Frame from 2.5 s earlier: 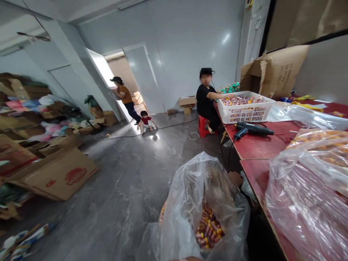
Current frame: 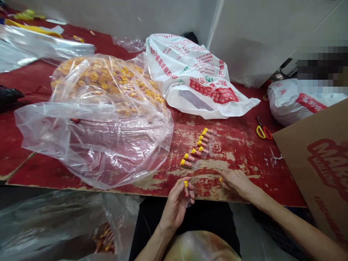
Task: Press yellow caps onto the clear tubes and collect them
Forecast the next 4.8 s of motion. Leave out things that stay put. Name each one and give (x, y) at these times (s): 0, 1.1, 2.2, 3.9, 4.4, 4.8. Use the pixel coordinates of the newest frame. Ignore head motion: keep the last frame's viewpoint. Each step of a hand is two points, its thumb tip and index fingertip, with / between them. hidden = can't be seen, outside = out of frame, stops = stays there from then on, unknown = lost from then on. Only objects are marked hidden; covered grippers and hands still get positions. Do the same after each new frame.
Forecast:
clear tube with yellow cap: (187, 194) (175, 191) (173, 190) outside hidden hidden
clear tube with yellow cap: (225, 181) (178, 192) (174, 189) outside hidden hidden
clear tube with yellow cap: (187, 164) (189, 164) hidden outside hidden hidden
left hand: (187, 183)/(189, 179) (177, 187)/(175, 176) (174, 182)/(171, 173) outside unknown
right hand: (224, 180)/(223, 179) (191, 169)/(188, 162) (226, 178)/(229, 181) unknown

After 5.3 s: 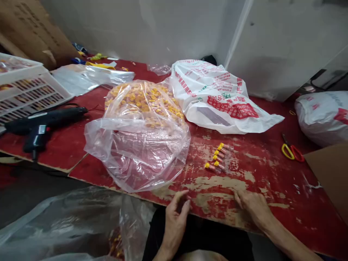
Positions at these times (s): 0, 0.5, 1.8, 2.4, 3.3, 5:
clear tube with yellow cap: hidden (199, 203) (199, 204) (193, 208) (192, 204) hidden
clear tube with yellow cap: (212, 168) (212, 168) (215, 198) (199, 206) (199, 202) hidden
clear tube with yellow cap: (221, 167) (221, 167) (221, 167) (220, 175) (229, 194) hidden
left hand: (189, 201)/(188, 194) (198, 195)/(198, 188) (204, 196)/(206, 190) (200, 199)/(201, 192) (203, 200)/(200, 186) unknown
right hand: (240, 196)/(242, 202) (211, 188)/(208, 180) (217, 195)/(212, 195) (221, 177)/(220, 176) (229, 190)/(228, 196) (222, 188)/(223, 192)

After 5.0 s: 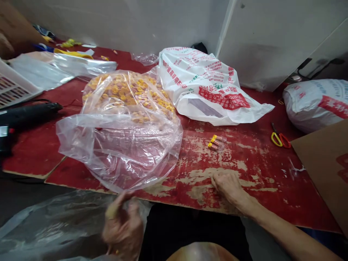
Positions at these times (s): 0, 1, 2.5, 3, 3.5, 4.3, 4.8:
clear tube with yellow cap: hidden (190, 199) (191, 200) (192, 197) (194, 193) (189, 196) (191, 197)
clear tube with yellow cap: (214, 147) (212, 150) (196, 201) (196, 197) (197, 193) (196, 201) (196, 197)
clear tube with yellow cap: (217, 143) (217, 143) (214, 148) (212, 161) (209, 181) (193, 203) hidden
right hand: (215, 179)/(216, 183) (212, 151)/(212, 149) (213, 149)/(214, 147) unknown

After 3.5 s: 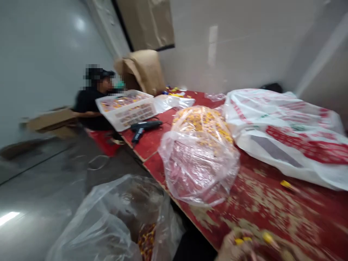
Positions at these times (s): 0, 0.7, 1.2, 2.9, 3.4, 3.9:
clear tube with yellow cap: (251, 247) (248, 258) (249, 253) hidden hidden hidden
clear tube with yellow cap: (273, 244) (245, 256) hidden hidden hidden hidden
clear tube with yellow cap: (292, 188) (286, 193) hidden hidden hidden hidden
left hand: (250, 242)/(250, 236) (243, 234)/(243, 233) (239, 228)/(246, 229) unknown
right hand: (232, 225)/(231, 219) (287, 194)/(286, 193) (289, 244)/(295, 257) (214, 239)/(207, 226) (236, 225)/(227, 217) (233, 225)/(226, 215)

